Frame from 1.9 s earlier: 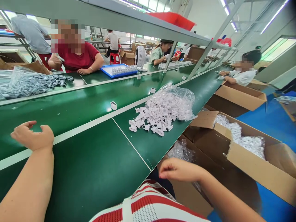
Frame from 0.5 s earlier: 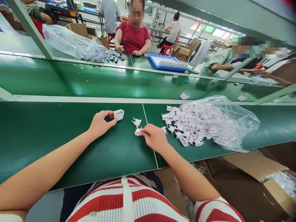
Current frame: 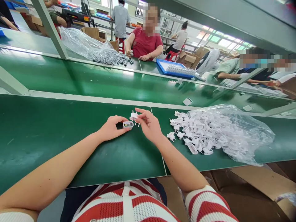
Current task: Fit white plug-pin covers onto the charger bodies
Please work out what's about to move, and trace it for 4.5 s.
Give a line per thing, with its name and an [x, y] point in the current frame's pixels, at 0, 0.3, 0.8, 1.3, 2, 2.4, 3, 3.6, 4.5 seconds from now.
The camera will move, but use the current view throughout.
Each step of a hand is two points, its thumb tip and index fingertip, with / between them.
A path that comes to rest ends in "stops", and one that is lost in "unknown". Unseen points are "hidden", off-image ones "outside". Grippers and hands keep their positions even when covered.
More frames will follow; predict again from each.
white charger body: [128, 125] [127, 128] [128, 129] [126, 129] [128, 130] [129, 132] [128, 132] [125, 131] [133, 132]
white plug-pin cover: [134, 116] [130, 117] [130, 117] [129, 122] [136, 120] [125, 124] [119, 123] [116, 123] [135, 130]
left hand: [130, 129]/[129, 124] [129, 134]/[129, 130] [127, 128]/[131, 123] [129, 129]/[129, 123] [128, 137]/[128, 121] [133, 136]/[130, 133] [132, 136]/[131, 133] [132, 135]/[130, 134] [135, 135]/[131, 129]
right hand: [137, 119]/[138, 119] [132, 129]/[134, 127] [136, 124]/[136, 121] [136, 124]/[132, 120] [140, 118]/[137, 120] [132, 128]/[131, 126] [132, 130]/[131, 128] [132, 130]/[130, 130] [145, 119]/[140, 115]

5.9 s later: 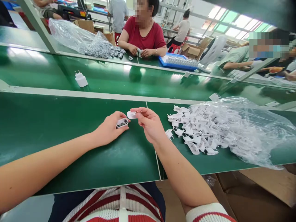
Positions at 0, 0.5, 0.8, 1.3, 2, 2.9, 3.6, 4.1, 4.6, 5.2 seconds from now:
white charger body: [122, 123] [114, 132] [110, 133] [109, 133] [111, 133] [111, 125] [114, 128] [112, 97] [90, 88] [66, 79]
white plug-pin cover: [132, 115] [129, 120] [118, 130] [118, 130] [118, 131] [120, 123] [118, 127] [110, 91] hidden hidden
white charger body: [215, 97] [215, 97] [215, 97] [215, 97] [215, 97] [215, 97] [215, 97] [215, 97] [215, 97] [159, 90]
left hand: [129, 126]/[126, 119] [124, 139]/[125, 131] [124, 139]/[125, 133] [123, 138]/[124, 134] [123, 138]/[125, 135] [113, 133]/[119, 121] [111, 133]/[118, 123] [116, 103]/[114, 101] unknown
right hand: [135, 112]/[135, 111] [127, 120]/[129, 110] [121, 132]/[119, 120] [121, 130]/[119, 129] [123, 129]/[120, 131] [118, 131]/[118, 120] [116, 132]/[116, 123] [145, 131]/[148, 113] [167, 109]/[175, 105] [172, 109]/[171, 100]

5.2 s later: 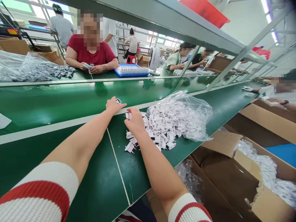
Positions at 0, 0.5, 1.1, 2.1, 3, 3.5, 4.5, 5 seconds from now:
white charger body: [118, 102] [89, 135] [68, 172] [73, 171] [64, 172] [47, 177] [46, 183] [51, 195]
white plug-pin cover: [129, 115] [105, 132] [86, 153] [77, 166] [78, 161] [66, 152] [68, 153] [70, 162]
left hand: [125, 105]/[116, 99] [99, 133]/[95, 125] [86, 169]/[84, 161] [86, 170]/[87, 164] [83, 168]/[86, 159] [64, 167]/[77, 161] [49, 175]/[77, 165] [58, 201]/[83, 168]
right hand: [128, 120]/[125, 112] [104, 130]/[106, 129] [82, 156]/[87, 147] [82, 165]/[73, 163] [78, 166]/[71, 155] [73, 175]/[61, 162] [80, 170]/[66, 158] [80, 180]/[59, 172]

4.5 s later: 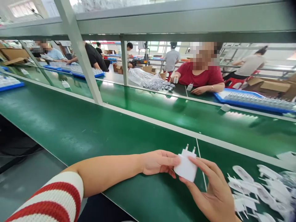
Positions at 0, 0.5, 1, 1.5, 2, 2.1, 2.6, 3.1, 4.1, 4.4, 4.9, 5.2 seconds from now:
white charger body: [186, 168] [180, 178] [179, 178] [180, 177] [180, 176] [180, 177] [181, 175] [181, 174] [153, 113] [149, 104] [142, 105] [142, 105]
white plug-pin cover: [189, 154] [182, 161] [181, 161] [180, 160] [180, 160] [180, 160] [180, 159] [181, 159] [154, 108] [150, 101] [143, 101] [143, 101]
white charger body: [287, 157] [287, 157] [287, 157] [287, 157] [287, 157] [287, 157] [287, 157] [287, 157] [287, 157] [287, 157] [223, 121] [230, 155]
white plug-pin cover: hidden hidden hidden hidden hidden hidden hidden hidden [241, 171] [238, 170] [225, 160] [222, 159]
left hand: [181, 161]/[185, 168] [177, 186]/[187, 174] [181, 184]/[185, 176] [182, 182]/[191, 175] [182, 181]/[187, 173] [182, 181]/[187, 173] [183, 180]/[186, 174] [184, 178]/[187, 172] unknown
right hand: [186, 175]/[191, 158] [178, 181]/[175, 161] [177, 181]/[174, 164] [179, 179]/[173, 162] [180, 179]/[173, 161] [180, 179]/[173, 161] [180, 178]/[173, 160] [179, 177]/[173, 159] [240, 175]/[241, 167] [243, 173]/[236, 169] [219, 156]/[220, 157] [215, 157]/[216, 149]

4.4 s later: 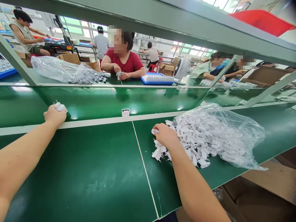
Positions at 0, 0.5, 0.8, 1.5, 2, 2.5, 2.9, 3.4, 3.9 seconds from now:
white charger body: [61, 109] [30, 118] [30, 118] [30, 118] [30, 118] [30, 118] hidden hidden hidden
white plug-pin cover: [58, 105] [23, 113] [23, 113] [23, 113] [23, 113] [23, 113] hidden hidden hidden
white charger body: [125, 113] [113, 113] [102, 150] [110, 163] [98, 164] [103, 166] [109, 162] stops
white plug-pin cover: [155, 131] [145, 131] [141, 133] [129, 147] [127, 151] [121, 147] [121, 149] [119, 153] [125, 145]
left hand: [68, 112]/[55, 106] [120, 111]/[118, 109] [123, 139]/[121, 133] [121, 157]/[119, 151] [122, 159]/[120, 153] [123, 162]/[121, 153] [122, 160]/[121, 152] [122, 160]/[122, 153] [120, 159]/[123, 151]
right hand: [157, 132]/[154, 131] [141, 130]/[143, 130] [136, 134]/[137, 127] [126, 144]/[128, 137] [125, 150]/[130, 144] [125, 151]/[124, 152] [125, 146]/[125, 145] [122, 152]/[120, 150] [124, 146]/[126, 143]

